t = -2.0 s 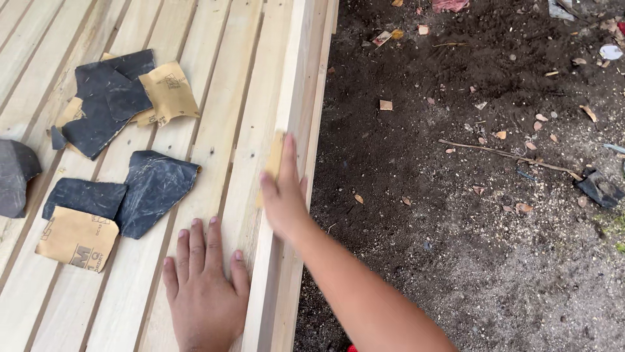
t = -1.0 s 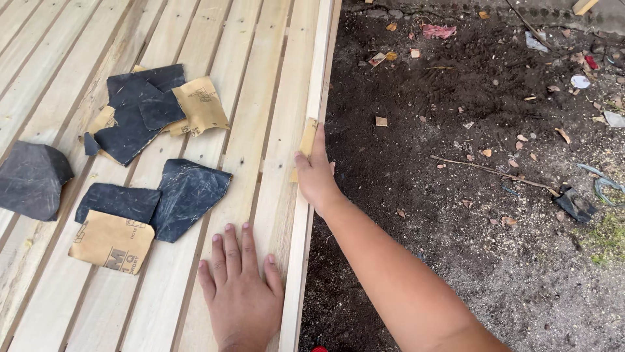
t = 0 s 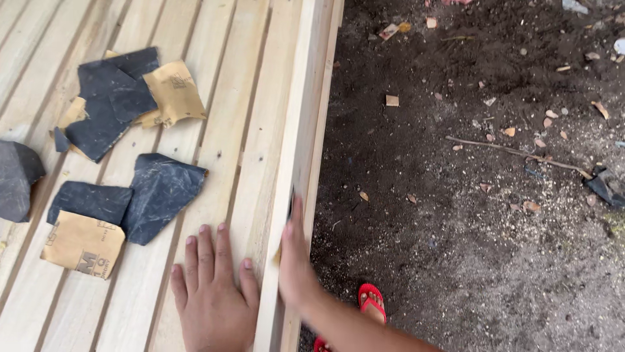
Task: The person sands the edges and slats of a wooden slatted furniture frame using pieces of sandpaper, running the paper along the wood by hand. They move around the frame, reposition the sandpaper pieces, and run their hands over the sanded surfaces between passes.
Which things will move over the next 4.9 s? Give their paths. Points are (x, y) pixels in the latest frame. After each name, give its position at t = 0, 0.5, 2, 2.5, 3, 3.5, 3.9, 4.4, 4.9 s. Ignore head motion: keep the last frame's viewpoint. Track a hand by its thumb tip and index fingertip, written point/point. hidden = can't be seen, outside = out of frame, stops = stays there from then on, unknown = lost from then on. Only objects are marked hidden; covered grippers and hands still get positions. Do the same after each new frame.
small folded tan sandpaper: (285, 227) (281, 231) (290, 193) (288, 155) (292, 146) (282, 167) (286, 166) (284, 211) (289, 174)
left hand: (245, 261)/(216, 225) (237, 261)/(210, 227) (234, 267)/(208, 232) (247, 245)/(247, 210) (259, 150)/(254, 118) (251, 168)/(247, 138) (253, 160)/(249, 128) (257, 148)/(253, 117) (258, 146)/(254, 114)
right hand: (287, 217)/(296, 192) (278, 241)/(289, 211) (290, 212)/(294, 185) (294, 157)/(295, 131) (296, 140)/(299, 127) (287, 160)/(293, 143) (286, 166)/(292, 151) (287, 190)/(294, 173) (291, 179)/(297, 166)

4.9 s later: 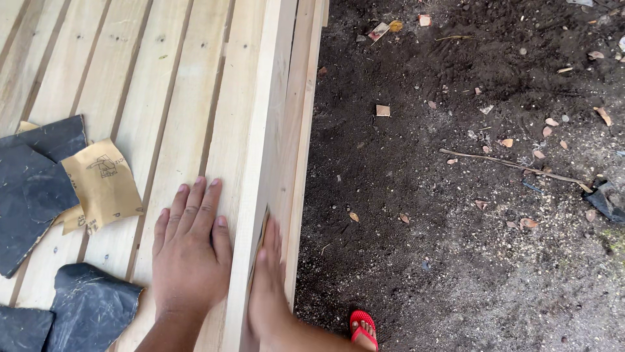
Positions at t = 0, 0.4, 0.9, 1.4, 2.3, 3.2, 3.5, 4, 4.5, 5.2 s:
small folded tan sandpaper: (262, 237) (266, 211) (278, 148) (276, 123) (265, 142) (289, 87) (281, 43) (260, 101) (236, 279) hidden
left hand: (218, 220)/(213, 180) (224, 220)/(217, 181) (225, 231)/(217, 194) (230, 141)/(218, 107) (228, 133)/(214, 106) (234, 129)/(220, 98) (239, 121)/(224, 90) (259, 137)/(241, 102) (244, 345)/(211, 291) (250, 324)/(233, 319)
right hand: (262, 249)/(272, 221) (272, 222)/(276, 200) (281, 158)/(284, 141) (277, 125)/(284, 112) (270, 127)/(281, 112) (287, 90)/(291, 85) (275, 57)/(289, 28) (270, 154)/(256, 103) (273, 343)/(237, 294) (279, 342)/(255, 343)

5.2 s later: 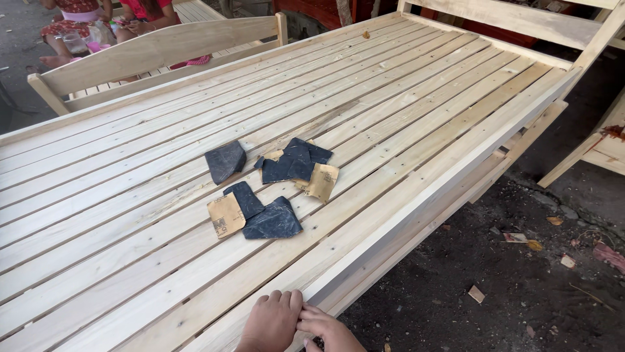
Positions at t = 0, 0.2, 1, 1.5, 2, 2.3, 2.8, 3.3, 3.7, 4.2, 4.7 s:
left hand: (294, 317)/(290, 304) (329, 292)/(314, 284) (337, 278)/(321, 274) outside outside outside/(220, 346) (376, 248)/(355, 235) (436, 200)/(412, 189) (480, 168)/(464, 152) (523, 136)/(505, 121) (550, 113)/(535, 101)
right hand: (305, 341)/(293, 326) (367, 302)/(360, 286) (349, 287)/(350, 254) outside/(259, 313) outside/(258, 311) (276, 326)/(288, 283) (401, 243)/(407, 226) (454, 223)/(459, 212) (489, 170)/(488, 169) (528, 143)/(523, 148) (564, 140)/(557, 146)

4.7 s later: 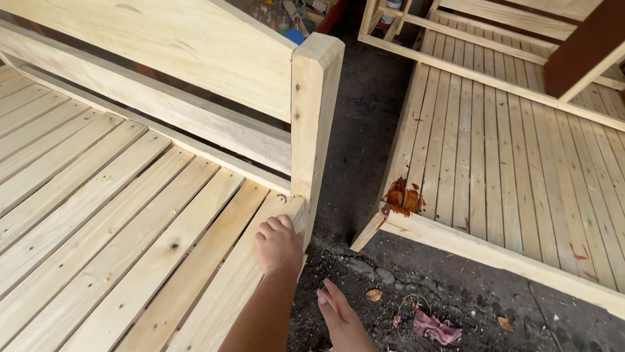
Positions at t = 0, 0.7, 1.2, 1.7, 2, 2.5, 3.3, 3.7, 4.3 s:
left hand: (302, 232)/(276, 220) (277, 251)/(268, 234) (237, 341)/(224, 308) outside outside (250, 293)/(241, 275) (270, 261)/(258, 234) outside unknown
right hand: (321, 293)/(324, 280) (298, 286)/(300, 272) (246, 338)/(259, 317) outside outside (286, 298)/(289, 294) (295, 285)/(289, 276) outside/(200, 339) outside

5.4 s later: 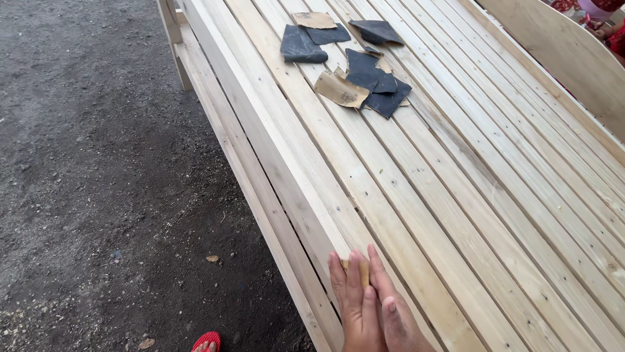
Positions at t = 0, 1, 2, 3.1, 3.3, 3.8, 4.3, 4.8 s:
small folded tan sandpaper: (359, 270) hidden hidden hidden hidden hidden (227, 92) (352, 314)
left hand: (370, 279)/(355, 246) (200, 17)/(197, 16) (227, 26)/(235, 18) (242, 95)/(232, 78) (193, 6)/outside (258, 118)/(241, 114) (219, 77)/(242, 87) (340, 298)/(343, 285)
right hand: (395, 295)/(371, 248) (247, 164)/(269, 128) (252, 130)/(285, 110) (248, 114)/(265, 97) (241, 116)/(263, 95) (234, 89)/(254, 79) (338, 116)/(352, 110) (403, 310)/(414, 273)

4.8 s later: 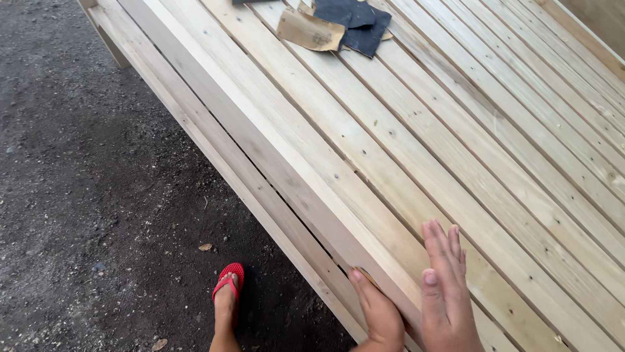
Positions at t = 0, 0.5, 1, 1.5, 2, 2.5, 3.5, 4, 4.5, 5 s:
small folded tan sandpaper: (365, 277) (267, 159) (262, 132) (366, 251) outside outside hidden hidden hidden hidden
square black sandpaper sheet: (367, 31) (367, 31) (367, 31) (367, 31) (367, 31) (367, 31) (367, 31) outside (419, 159) (419, 159)
left hand: (350, 265)/(349, 249) (259, 151)/(239, 134) (257, 129)/(226, 102) (369, 252)/(370, 216) outside outside (383, 80)/(359, 50) (356, 10)/(345, 18) (369, 84)/(356, 71) (351, 57)/(347, 63)
right hand: (427, 270)/(429, 226) (383, 277)/(384, 240) (389, 288)/(394, 241) (536, 339)/(548, 293) outside outside (410, 203)/(451, 196) (407, 209)/(451, 201) stops

